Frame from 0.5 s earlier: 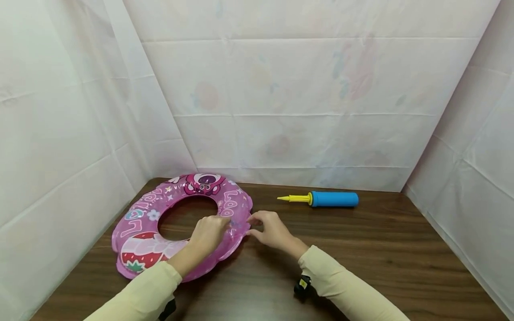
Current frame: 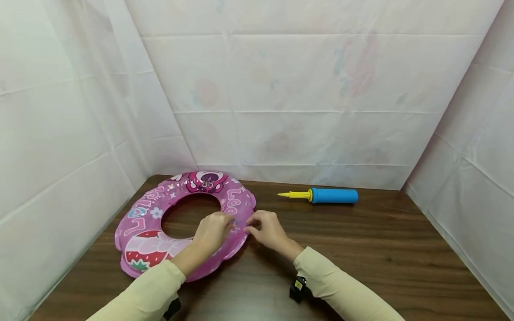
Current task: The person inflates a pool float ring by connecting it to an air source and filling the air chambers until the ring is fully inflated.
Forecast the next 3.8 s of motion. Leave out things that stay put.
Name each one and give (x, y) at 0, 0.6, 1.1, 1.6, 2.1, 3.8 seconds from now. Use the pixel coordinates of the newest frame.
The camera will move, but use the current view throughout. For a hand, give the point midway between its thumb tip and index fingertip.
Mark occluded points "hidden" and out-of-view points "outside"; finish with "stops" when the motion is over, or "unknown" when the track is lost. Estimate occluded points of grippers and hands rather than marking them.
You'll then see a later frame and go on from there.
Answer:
right hand: (237, 228) (239, 223) (235, 216) (232, 219) (231, 219) unknown

